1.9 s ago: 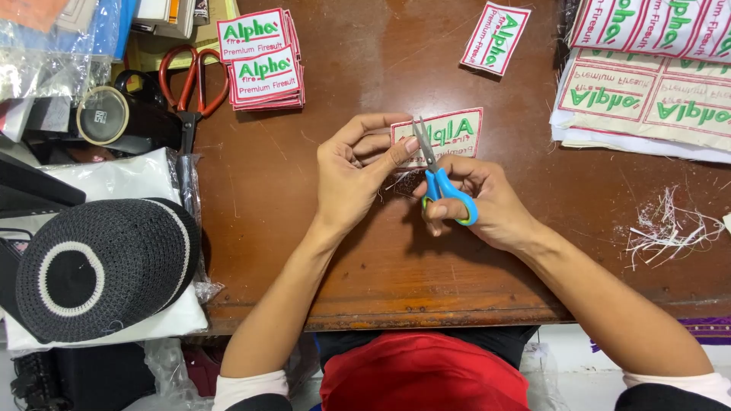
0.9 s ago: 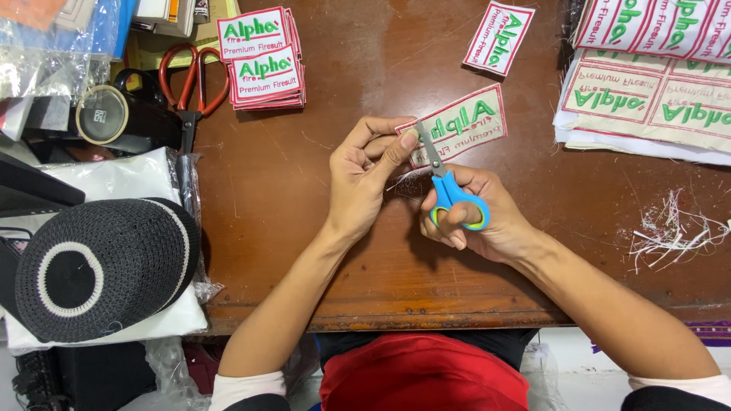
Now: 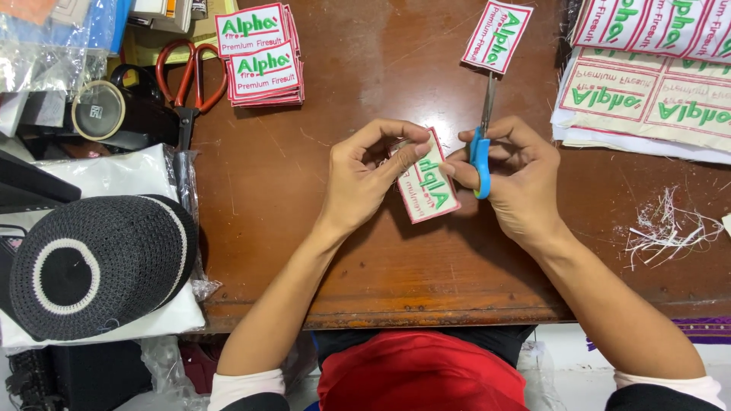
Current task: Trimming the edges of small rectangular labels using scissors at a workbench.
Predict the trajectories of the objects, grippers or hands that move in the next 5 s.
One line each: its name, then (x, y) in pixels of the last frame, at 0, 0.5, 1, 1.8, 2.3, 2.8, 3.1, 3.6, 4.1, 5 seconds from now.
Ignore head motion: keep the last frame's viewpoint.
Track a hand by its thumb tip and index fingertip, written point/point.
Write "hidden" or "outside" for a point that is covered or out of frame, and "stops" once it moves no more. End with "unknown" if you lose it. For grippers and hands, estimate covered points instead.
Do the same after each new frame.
blue-handled small scissors: (481, 137) (450, 166) (453, 162) (452, 181) (448, 176) (456, 178) (484, 135) (512, 110) (487, 133) (438, 165)
rectangular Alpha fabric label: (424, 176) (421, 158) (429, 165) (400, 148) (395, 147) (391, 146) (422, 169) (445, 135) (410, 135) (413, 135)
left hand: (429, 146)/(425, 129) (426, 156)/(427, 149) (427, 154)/(424, 146) (401, 138)/(401, 132) (401, 141)/(399, 140) (392, 135)/(391, 130) (418, 150)/(413, 139) (394, 162)/(386, 133) (397, 130)/(398, 108) (405, 131)/(405, 110)
right hand: (447, 165)/(474, 138) (454, 167)/(466, 143) (455, 164)/(465, 140) (443, 225)/(456, 212) (444, 222)/(454, 208) (446, 224)/(456, 206) (444, 171)/(475, 143) (467, 140)/(511, 123) (450, 178)/(483, 144) (434, 198)/(435, 194)

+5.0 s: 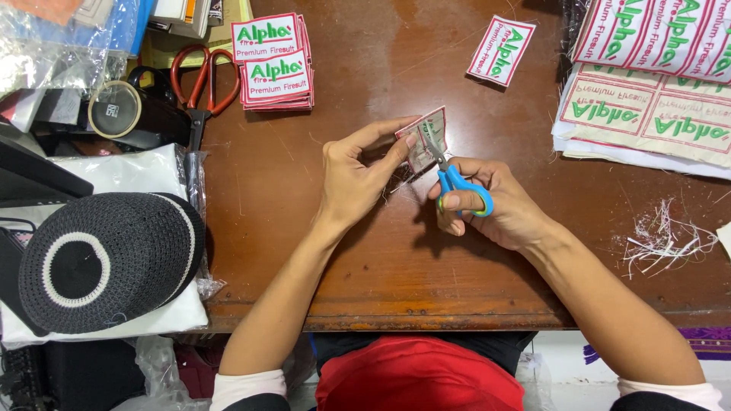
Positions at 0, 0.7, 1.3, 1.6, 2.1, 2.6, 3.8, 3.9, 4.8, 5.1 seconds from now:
blue-handled small scissors: (445, 170) (439, 170) (440, 173) (438, 173) (442, 171) (435, 176) (532, 134) (525, 126) (499, 142) (526, 136)
rectangular Alpha fabric label: (423, 140) (435, 137) (436, 138) (455, 123) (460, 126) (452, 134) (442, 139) (451, 160) (450, 160) (442, 150)
left hand: (415, 136)/(415, 116) (421, 136)/(414, 107) (419, 141)/(423, 126) (417, 139)/(418, 126) (418, 139)/(415, 124) (413, 147)/(406, 134) (405, 136)/(408, 133) (413, 149)/(415, 143) (431, 149)/(430, 150) (414, 142)/(418, 142)
right hand: (441, 202)/(441, 198) (427, 204)/(429, 187) (418, 210)/(429, 182) (414, 211)/(426, 181) (424, 211)/(432, 185) (420, 216)/(432, 188) (482, 145)/(530, 137) (479, 145)/(519, 132) (459, 151)/(495, 145) (463, 160)/(503, 144)

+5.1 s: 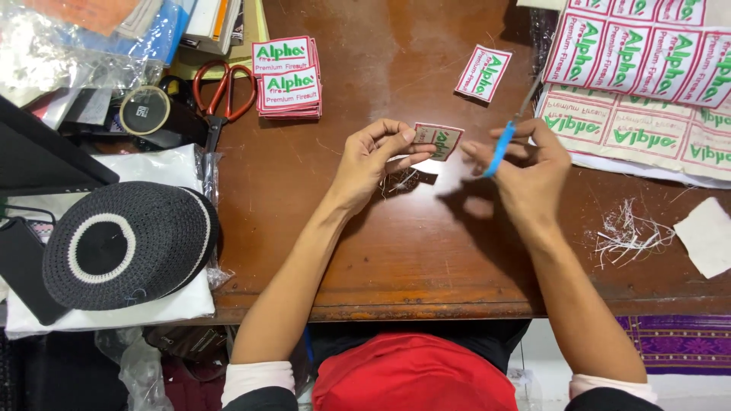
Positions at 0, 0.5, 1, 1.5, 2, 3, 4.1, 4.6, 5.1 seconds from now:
blue-handled small scissors: (509, 129) (462, 197) (464, 198) (463, 196) (487, 146) (491, 140) (447, 182) stops
rectangular Alpha fabric label: (436, 142) (443, 175) (442, 179) (439, 179) (438, 173) (435, 162) (411, 163) stops
left hand: (413, 134)/(415, 135) (427, 162)/(429, 162) (430, 171)/(432, 166) (428, 172)/(430, 167) (425, 157)/(425, 157) (427, 157)/(429, 138) (409, 148)/(422, 127) stops
right hand: (455, 150)/(489, 137) (453, 238)/(461, 221) (462, 230)/(457, 218) (457, 235)/(462, 217) (454, 167)/(483, 147) (454, 157)/(480, 144) (448, 213)/(441, 205) stops

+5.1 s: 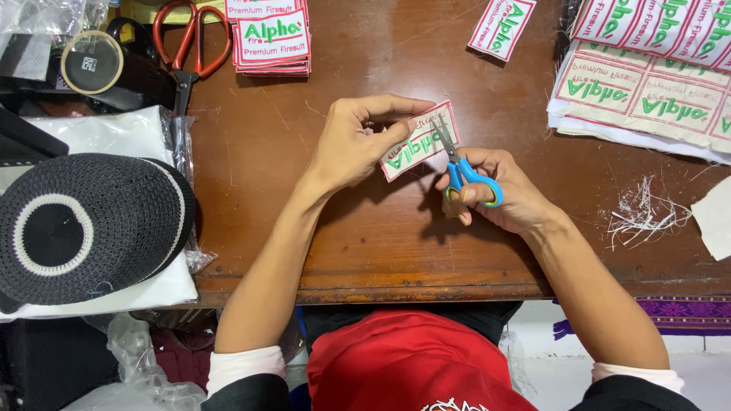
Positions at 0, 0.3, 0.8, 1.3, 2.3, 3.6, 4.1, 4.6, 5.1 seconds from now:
blue-handled small scissors: (456, 162) (456, 161) (460, 157) (460, 159) (448, 160) (530, 114) (527, 115) (505, 121) (502, 127)
rectangular Alpha fabric label: (419, 140) (416, 136) (416, 134) (416, 133) (440, 112) (470, 119) (469, 121) (452, 110) (448, 117)
left hand: (413, 123)/(434, 97) (417, 124)/(434, 107) (432, 129)/(431, 117) (431, 128)/(427, 115) (428, 109)/(429, 105) (423, 127)/(424, 128) (432, 148)/(437, 108) (434, 138)/(433, 104) (392, 77)/(405, 101)
right hand: (455, 197)/(446, 185) (447, 204)/(442, 179) (458, 194)/(447, 176) (447, 197)/(452, 182) (453, 182)/(432, 188) (482, 122)/(523, 112) (479, 125)/(517, 115) (462, 143)/(496, 128) (459, 146)/(491, 127)

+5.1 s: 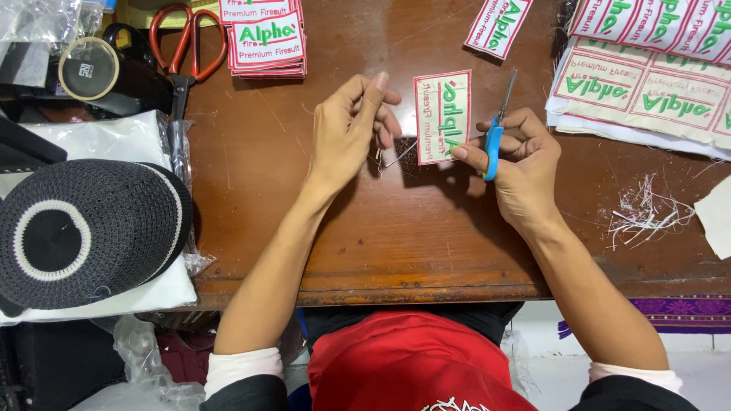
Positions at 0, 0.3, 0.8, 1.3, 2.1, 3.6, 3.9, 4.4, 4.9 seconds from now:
blue-handled small scissors: (497, 127) (503, 122) (514, 118) (524, 115) (474, 135) (447, 167) (452, 165) (464, 151) (499, 129)
rectangular Alpha fabric label: (443, 118) (450, 112) (459, 105) (465, 99) (420, 129) (388, 114) (382, 108) (383, 106) (423, 131)
left hand: (383, 80)/(399, 103) (435, 142)/(426, 135) (418, 165)/(422, 140) (418, 147)/(421, 154) (444, 152)/(436, 125) (417, 128)/(403, 94) (412, 121)/(399, 92) (417, 115)/(401, 92) (435, 125)/(421, 105)
right hand: (454, 147)/(486, 127) (459, 141)/(493, 122) (470, 135)/(507, 117) (476, 129)/(513, 113) (447, 170)/(452, 156) (425, 198)/(439, 177) (429, 201)/(442, 176) (433, 182)/(447, 160) (457, 148)/(486, 127)

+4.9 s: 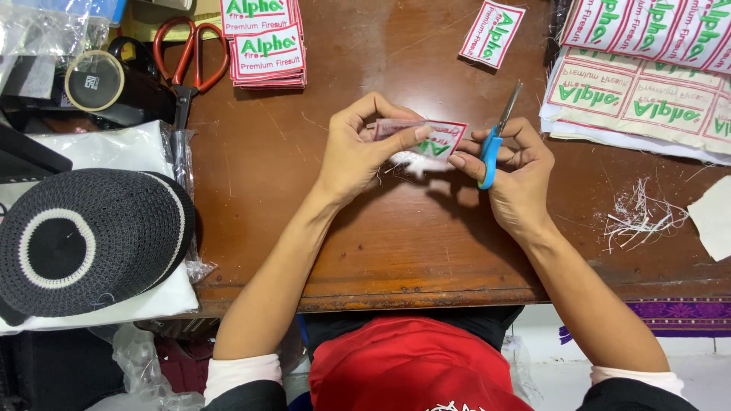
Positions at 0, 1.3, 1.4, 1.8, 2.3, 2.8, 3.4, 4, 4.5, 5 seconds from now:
blue-handled small scissors: (495, 136) (496, 140) (487, 150) (456, 169) (468, 163) (485, 150) (500, 138) (498, 141) (531, 126) (531, 125)
rectangular Alpha fabric label: (420, 138) (427, 116) (425, 112) (434, 123) (438, 129) (424, 160) (441, 143) (438, 146) (464, 123) (454, 132)
left hand: (432, 133)/(419, 113) (412, 133)/(419, 89) (409, 129)/(415, 90) (416, 147)/(416, 103) (417, 131)/(417, 102) (426, 164)/(437, 114) (453, 150)/(451, 142) (441, 148)/(441, 145) (392, 159)/(399, 143) (432, 143)/(429, 108)
right hand: (454, 154)/(482, 134) (461, 162)/(477, 149) (452, 182)/(462, 161) (433, 209)/(438, 186) (436, 189)/(451, 166) (451, 165)/(476, 137) (461, 151)/(486, 129) (461, 152)/(484, 132) (485, 129)/(519, 116) (480, 137)/(508, 122)

